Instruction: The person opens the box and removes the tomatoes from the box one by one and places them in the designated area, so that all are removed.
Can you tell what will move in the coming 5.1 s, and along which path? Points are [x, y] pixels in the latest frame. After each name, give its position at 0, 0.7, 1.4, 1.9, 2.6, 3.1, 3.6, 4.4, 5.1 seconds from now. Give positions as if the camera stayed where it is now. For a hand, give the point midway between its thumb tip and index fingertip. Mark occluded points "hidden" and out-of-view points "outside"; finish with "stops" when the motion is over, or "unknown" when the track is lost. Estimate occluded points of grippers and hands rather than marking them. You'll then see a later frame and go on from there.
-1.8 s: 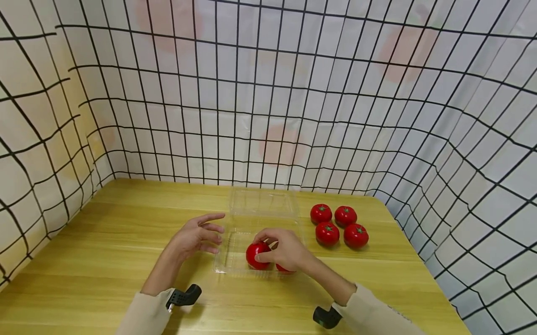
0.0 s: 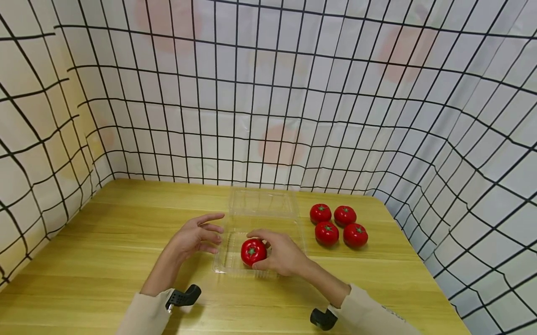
red tomato: [253, 252] [254, 252] [258, 250] [261, 247] [269, 236] [285, 229] [300, 229] [319, 236] [326, 249]
right hand: [253, 250] [254, 252] [256, 250] [260, 247] [269, 237] [285, 229] [300, 228] [319, 234] [326, 249]

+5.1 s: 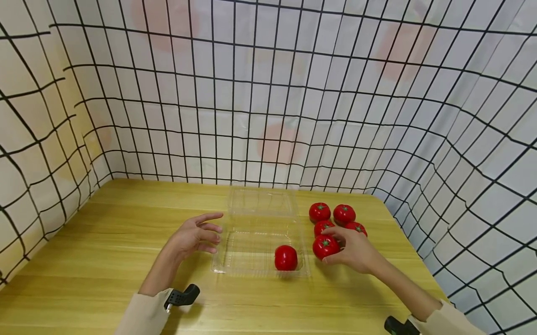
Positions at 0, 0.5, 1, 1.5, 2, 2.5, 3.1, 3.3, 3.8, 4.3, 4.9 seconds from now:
red tomato: [326, 248] [331, 254] [333, 257] stops
right hand: [325, 248] [330, 254] [332, 257] [332, 257] [332, 257] [332, 256] [333, 258] [333, 258] [334, 258] [334, 257] [334, 254]

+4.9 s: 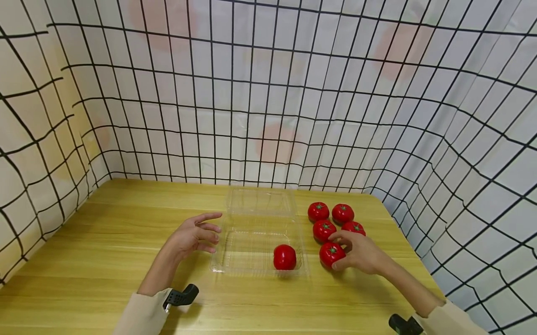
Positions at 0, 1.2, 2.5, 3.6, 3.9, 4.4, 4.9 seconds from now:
right hand: [333, 253] [310, 235] [279, 248] stops

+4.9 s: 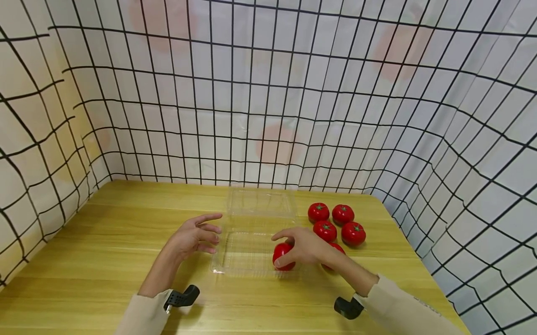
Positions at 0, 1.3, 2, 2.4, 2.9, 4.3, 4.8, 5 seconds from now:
red tomato: [284, 256] [281, 243] [281, 243] [281, 243] [282, 244] [285, 239] [292, 236] [296, 234]
right hand: [277, 251] [277, 239] [278, 240] [277, 242] [279, 243] [282, 236] [288, 234] [293, 231]

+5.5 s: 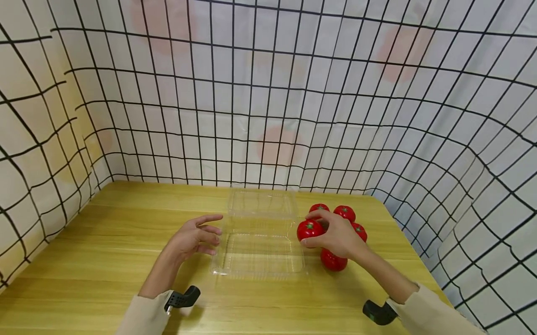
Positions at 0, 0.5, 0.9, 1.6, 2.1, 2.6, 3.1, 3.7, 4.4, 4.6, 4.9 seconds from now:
red tomato: [310, 233] [325, 235] [338, 236] [355, 242] [362, 247] [364, 256] [362, 260] stops
right hand: [308, 229] [323, 232] [335, 233] [352, 238] [358, 242] [361, 251] [360, 255] stops

